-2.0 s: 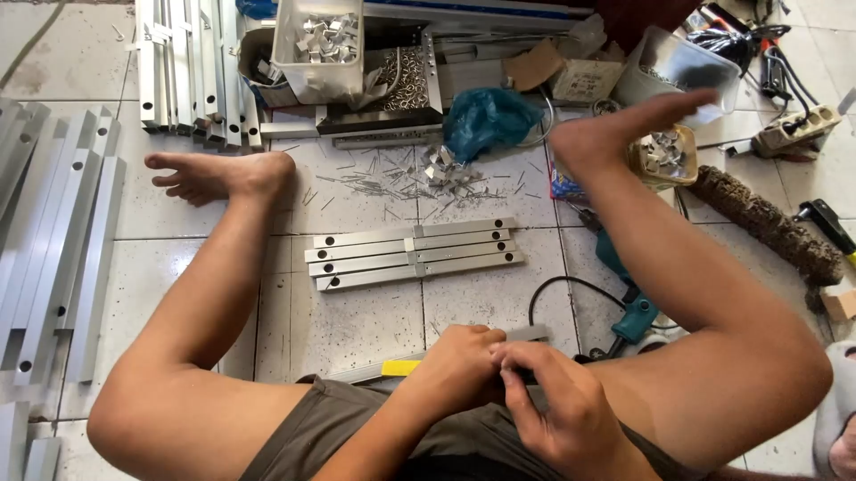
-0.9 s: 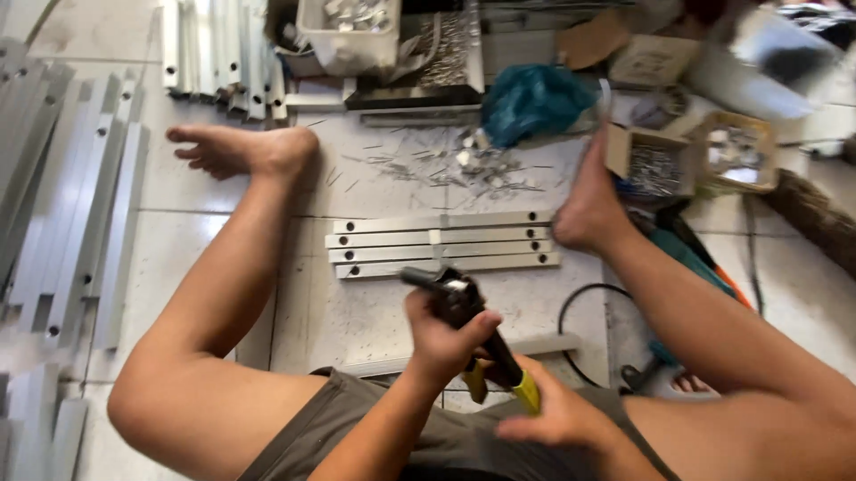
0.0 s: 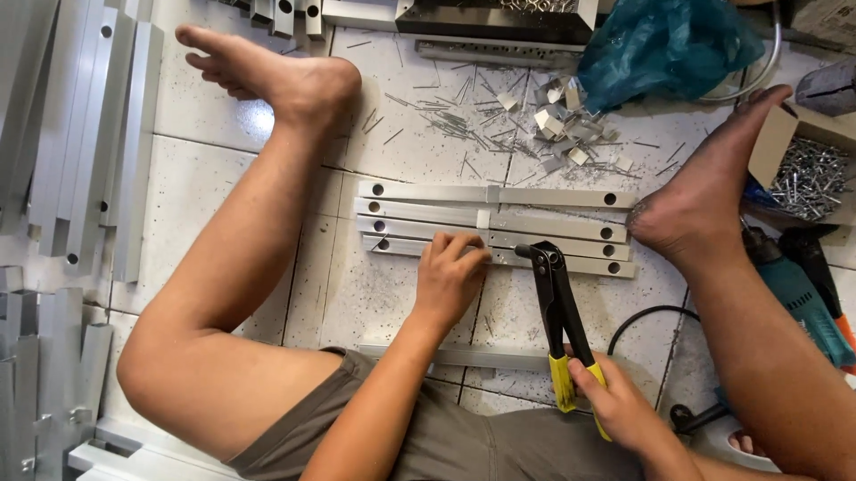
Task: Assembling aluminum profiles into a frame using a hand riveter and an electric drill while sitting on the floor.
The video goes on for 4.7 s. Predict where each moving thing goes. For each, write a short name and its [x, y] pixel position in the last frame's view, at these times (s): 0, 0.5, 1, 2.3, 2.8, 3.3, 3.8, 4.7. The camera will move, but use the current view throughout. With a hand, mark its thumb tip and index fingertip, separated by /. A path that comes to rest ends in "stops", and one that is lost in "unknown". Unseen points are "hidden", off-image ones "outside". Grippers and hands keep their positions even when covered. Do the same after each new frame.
short aluminum bar with end holes: [499, 257] [499, 257] [499, 257] [488, 263] [485, 265] stops
left hand: [484, 263]/[488, 256] [485, 268]/[484, 243] [471, 274]/[471, 264] [479, 275]/[482, 267] [479, 273]/[481, 256] [484, 279]/[483, 263] [484, 276]/[483, 257] [481, 281]/[483, 255]
right hand: [577, 367]/[567, 359] [576, 376]/[562, 377] [644, 158]/[761, 88] [620, 163]/[748, 92] [670, 125]/[759, 96] [628, 168]/[732, 77] [599, 344]/[615, 386] [578, 374]/[599, 372]

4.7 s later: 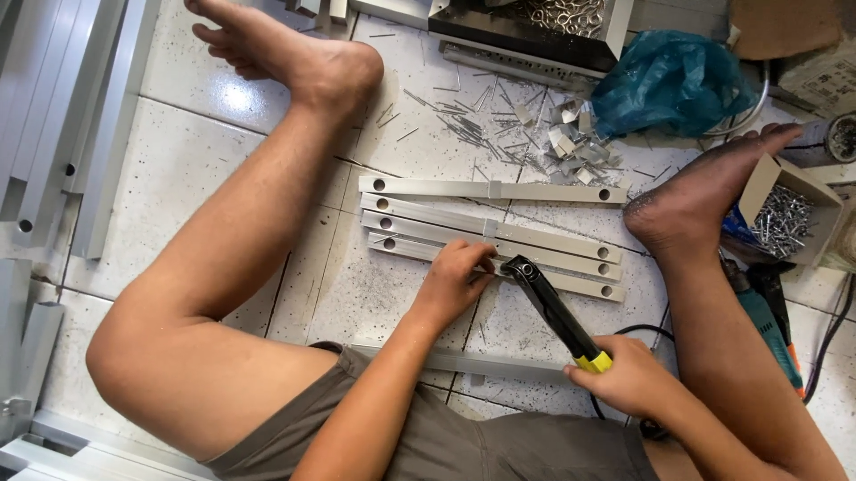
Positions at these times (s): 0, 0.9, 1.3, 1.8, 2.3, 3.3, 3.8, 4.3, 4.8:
black hand riveter with yellow grips: [555, 314] [524, 324] [545, 320] [529, 329] [529, 317] [546, 348] [582, 354] [580, 341] [586, 344]
short aluminum bar with end holes: [495, 267] [474, 262] [472, 260] [476, 257] [485, 255] [500, 271] [498, 321] stops
left hand: [488, 277]/[495, 253] [489, 262]/[518, 282] [514, 259]/[522, 295] [510, 253]/[525, 293] [497, 251]/[528, 288] [521, 267]/[558, 317] [610, 353]/[598, 336] [577, 356]/[552, 296] [588, 369]/[575, 326]
right hand: [573, 374]/[590, 373] [615, 200]/[627, 187] [766, 131]/[803, 122] [692, 164]/[850, 130] [684, 163]/[849, 121] [783, 154]/[792, 130] [799, 140]/[791, 114] [759, 282]/[757, 269] [767, 208]/[773, 194]

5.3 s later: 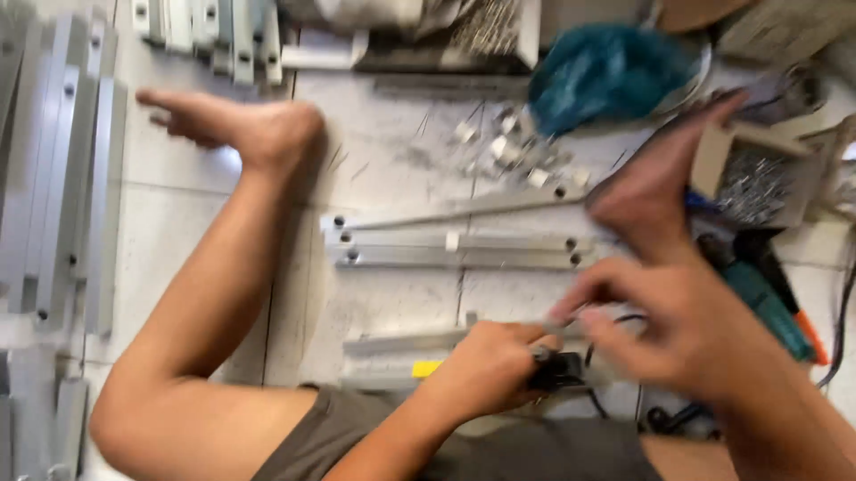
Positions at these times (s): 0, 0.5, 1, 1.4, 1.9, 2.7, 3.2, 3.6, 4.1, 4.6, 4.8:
black hand riveter with yellow grips: [535, 374] [520, 406] [508, 336] [553, 311] [524, 336] [529, 336] [518, 338] [518, 325] [515, 318] [513, 349] [527, 357]
short aluminum bar with end holes: [461, 259] [461, 259] [461, 259] [461, 259] [467, 283] [457, 281] [450, 285] [445, 285] [446, 281] [444, 280] [455, 285]
left hand: [544, 385]/[549, 355] [526, 400]/[527, 383] [515, 326]/[499, 325] [454, 270]/[441, 256] [454, 290]/[456, 282] [455, 295]/[449, 237] [448, 299]/[439, 234] [443, 298]/[437, 233] [446, 303]/[413, 261] [464, 288]/[508, 307] [490, 289]/[513, 312]
right hand: [598, 326]/[572, 313] [516, 381]/[505, 368] [689, 118]/[699, 88] [668, 107]/[707, 82] [609, 117]/[729, 87] [594, 146]/[710, 86] [593, 145]/[703, 88] [683, 109]/[706, 80] [612, 116]/[706, 86] [617, 139]/[700, 97] [581, 152]/[707, 79]

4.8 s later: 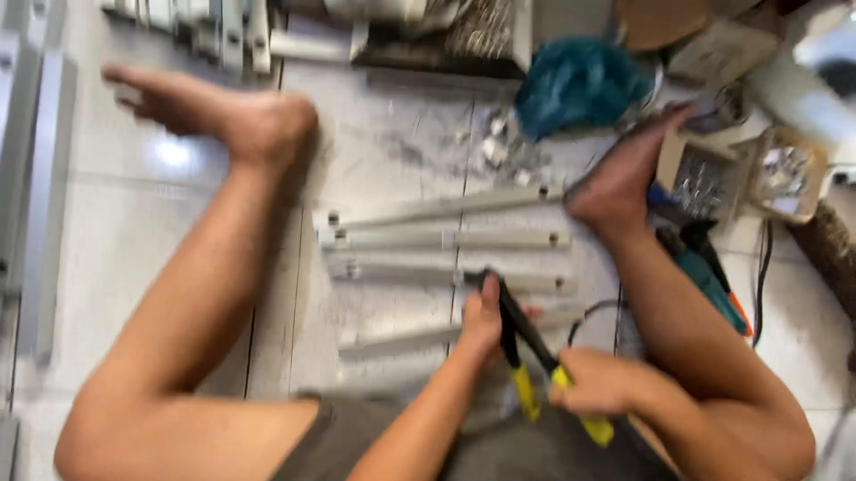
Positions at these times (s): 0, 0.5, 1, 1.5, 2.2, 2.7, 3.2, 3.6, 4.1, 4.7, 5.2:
black hand riveter with yellow grips: [524, 341] [513, 340] [501, 334] [501, 328] [515, 340] [508, 332] [514, 319] [508, 306] [536, 321] [546, 382] [504, 332]
short aluminum bar with end holes: [452, 277] [454, 278] [448, 279] [452, 279] [458, 281] [455, 314] [458, 306] stops
left hand: [489, 279]/[504, 301] [470, 271]/[509, 307] [467, 280]/[501, 305] [465, 280]/[502, 301] [479, 274]/[513, 312] [490, 281]/[520, 313] [512, 337]/[479, 277] [512, 321]/[484, 278] [545, 346]/[517, 305] [547, 399]/[547, 372] [549, 381]/[519, 339]
right hand: [578, 157]/[678, 105] [685, 118]/[675, 97] [594, 155]/[691, 116] [582, 161]/[690, 112] [615, 142]/[685, 107] [653, 131]/[666, 105] [626, 314]/[618, 312] [689, 196]/[690, 182] [710, 195]/[714, 191] [547, 363]/[539, 352] [590, 375]/[550, 267]

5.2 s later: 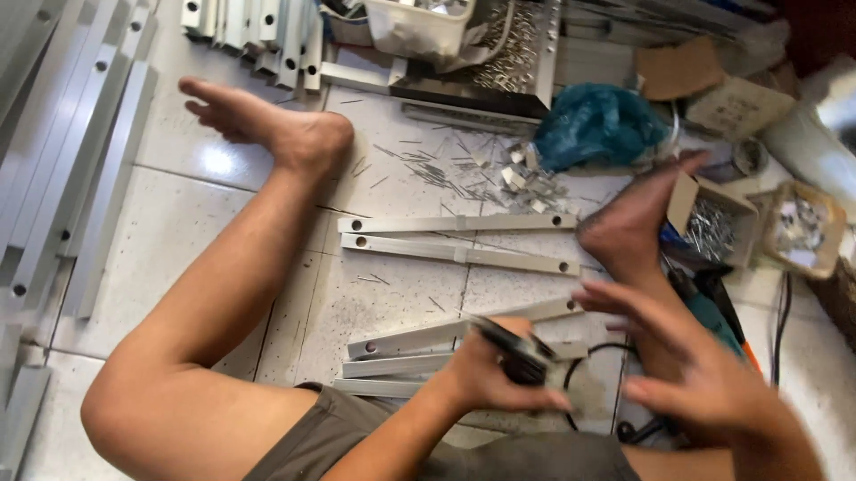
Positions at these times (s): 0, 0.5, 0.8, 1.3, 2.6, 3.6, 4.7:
black hand riveter with yellow grips: [519, 354] [572, 334] [556, 335] [524, 315] [518, 296] [518, 312] [515, 311]
short aluminum bar with end holes: [460, 254] [460, 254] [479, 260] [474, 258] [467, 253] [462, 267] [465, 263]
left hand: [560, 404]/[533, 363] [483, 274]/[473, 244] [473, 273]/[477, 254] [469, 269]/[470, 261] [465, 273]/[463, 257] [481, 263]/[517, 280] [481, 270]/[521, 291]
right hand: [599, 398]/[566, 296] [605, 192]/[702, 161] [609, 199]/[709, 163] [633, 190]/[705, 155] [600, 195]/[692, 160] [589, 202]/[682, 158] [595, 207]/[691, 167]

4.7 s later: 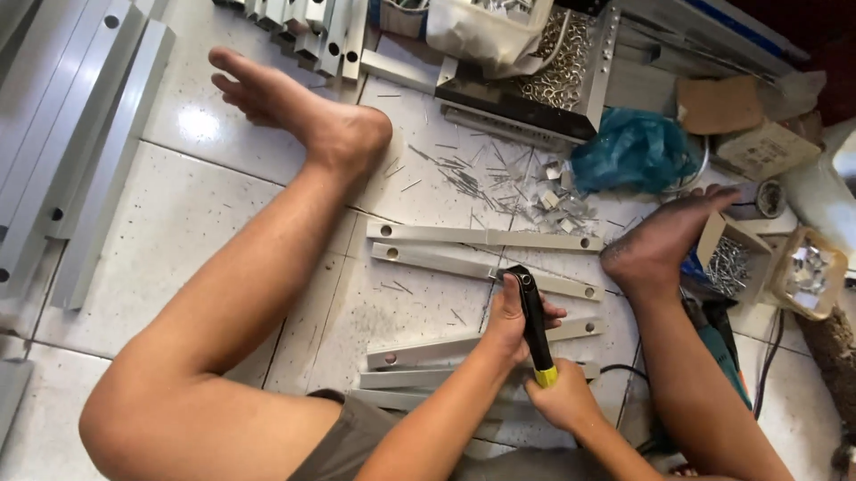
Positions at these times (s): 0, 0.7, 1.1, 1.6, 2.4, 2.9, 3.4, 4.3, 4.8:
black hand riveter with yellow grips: [534, 325] [547, 336] [543, 325] [550, 332] [536, 367] [549, 382] [497, 414] [531, 437] [550, 416]
short aluminum bar with end holes: [484, 271] [490, 275] [488, 274] [491, 279] [505, 336] stops
left hand: [504, 283]/[540, 304] [507, 283]/[542, 298] [507, 285]/[544, 300] [511, 290]/[547, 309] [539, 384]/[519, 342] [557, 410]/[545, 378] [270, 130]/[241, 98] [259, 131]/[235, 105] [263, 88]/[226, 87]
right hand: [621, 227]/[723, 199] [645, 217]/[730, 195] [669, 211]/[725, 194] [639, 231]/[730, 197] [707, 293]/[702, 283] [688, 256]/[690, 248] [695, 254]/[699, 246] [695, 251]/[699, 249] [627, 424]/[615, 393]

